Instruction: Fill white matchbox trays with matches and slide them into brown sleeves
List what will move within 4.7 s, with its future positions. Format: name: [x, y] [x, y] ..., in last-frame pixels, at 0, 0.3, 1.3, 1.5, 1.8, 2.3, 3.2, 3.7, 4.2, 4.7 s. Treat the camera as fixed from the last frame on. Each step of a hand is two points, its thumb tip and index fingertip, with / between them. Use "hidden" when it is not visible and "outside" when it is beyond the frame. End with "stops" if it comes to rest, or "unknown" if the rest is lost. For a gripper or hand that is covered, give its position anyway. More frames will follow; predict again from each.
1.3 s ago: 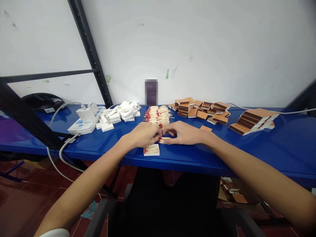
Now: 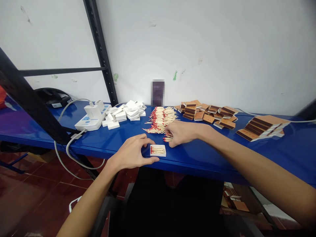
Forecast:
small bunch of red-tipped matches: [168, 140] [168, 140] [166, 139] [162, 141] [157, 147] hidden hidden hidden hidden hidden
left hand: [159, 160]/[155, 147] [159, 159]/[155, 147] [160, 158]/[155, 147] [160, 157]/[154, 148] [160, 157]/[154, 148] [161, 158]/[154, 148] [156, 154]/[162, 149] [157, 152]/[163, 144] stops
right hand: [171, 146]/[174, 140] [172, 145]/[172, 140] [173, 142]/[170, 140] [169, 145]/[166, 142] [163, 152]/[162, 151] [158, 149]/[156, 149] [165, 138]/[168, 141] [174, 133]/[174, 133] [178, 136]/[179, 138] [176, 131]/[175, 133]

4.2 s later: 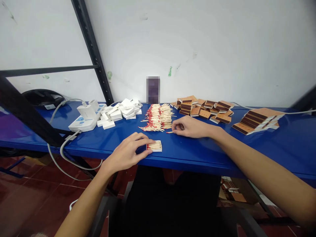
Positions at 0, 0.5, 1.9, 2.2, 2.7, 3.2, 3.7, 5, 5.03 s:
right hand: [174, 133]/[175, 135] [172, 128]/[171, 130] [170, 128]/[170, 131] [172, 133]/[173, 135] [169, 130]/[168, 131] [168, 128]/[165, 130] [170, 129]/[170, 132] [173, 137]/[174, 135] [172, 139]/[174, 136]

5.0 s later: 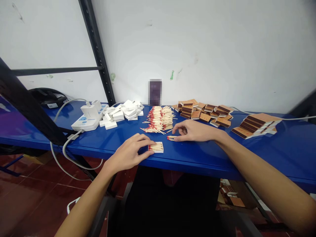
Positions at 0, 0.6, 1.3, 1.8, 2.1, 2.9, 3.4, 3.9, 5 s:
brown matchbox sleeve: [209, 132] [209, 132] [209, 132] [209, 132] [209, 132] [209, 132] [197, 139] [182, 147] [166, 147]
small bunch of red-tipped matches: [173, 138] [166, 140] [156, 144] hidden hidden hidden hidden hidden hidden
right hand: [174, 140]/[175, 138] [172, 142]/[172, 142] [157, 151]/[160, 150] [163, 148]/[164, 148] [160, 150]/[163, 150] [159, 150]/[162, 149] [199, 135]/[190, 132] [182, 152]/[174, 141] [164, 154]/[163, 143]

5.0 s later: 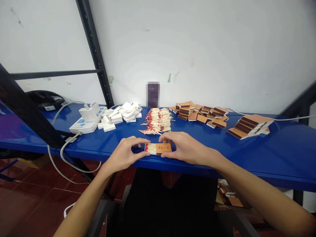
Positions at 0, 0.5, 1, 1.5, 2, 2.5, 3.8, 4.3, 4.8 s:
brown matchbox sleeve: [164, 149] [152, 150] [201, 142] [250, 120] [246, 122] [247, 121] hidden hidden hidden
white matchbox tray: hidden hidden [111, 126] [111, 126] [111, 126] [111, 126] [109, 127] [123, 135] [135, 138]
left hand: [150, 153]/[151, 144] [149, 155]/[151, 135] [143, 142]/[145, 141] [141, 138]/[140, 141] [142, 140]/[141, 142] [143, 140]/[142, 142] [113, 131]/[110, 128] [125, 139]/[125, 134] [136, 138]/[137, 139]
right hand: [162, 156]/[161, 144] [151, 155]/[143, 148] [197, 145]/[190, 143] [237, 129]/[234, 127] [236, 130]/[235, 124] [237, 129]/[231, 124] [215, 125]/[210, 122] [186, 133]/[180, 129] [160, 137]/[163, 135]

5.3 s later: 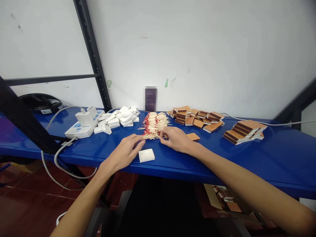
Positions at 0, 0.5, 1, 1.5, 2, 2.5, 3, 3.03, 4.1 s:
left hand: [145, 141]/[146, 144] [127, 138]/[139, 141] [135, 147]/[140, 145] [139, 155]/[147, 153] [146, 161]/[145, 152] [146, 160]/[143, 153] [146, 158]/[146, 152] [146, 157]/[146, 153] [146, 158]/[145, 150]
right hand: [162, 138]/[163, 139] [154, 155]/[155, 156] [160, 137]/[162, 140] [161, 138]/[161, 139] [164, 136]/[165, 139] [151, 155]/[152, 157] [160, 138]/[162, 140] [160, 139]/[162, 141] [162, 141]/[162, 144]

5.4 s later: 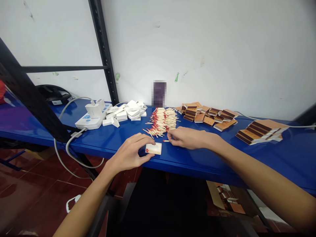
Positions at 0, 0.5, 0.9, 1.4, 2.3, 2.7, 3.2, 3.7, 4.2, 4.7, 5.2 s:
left hand: [153, 153]/[156, 146] [153, 151]/[153, 148] [154, 153]/[154, 151] [153, 151]/[150, 147] [153, 152]/[154, 150] [154, 152]/[154, 149] [154, 152]/[153, 141] [150, 154]/[145, 149] [151, 153]/[145, 149] [151, 152]/[145, 145] [151, 152]/[141, 147]
right hand: [172, 142]/[173, 143] [171, 142]/[173, 144] [168, 138]/[171, 140] [158, 152]/[159, 152] [177, 135]/[178, 138] [176, 135]/[176, 137] [156, 142]/[156, 144] [153, 136]/[157, 140] [159, 139]/[162, 143] [151, 134]/[152, 134] [146, 129]/[146, 126]

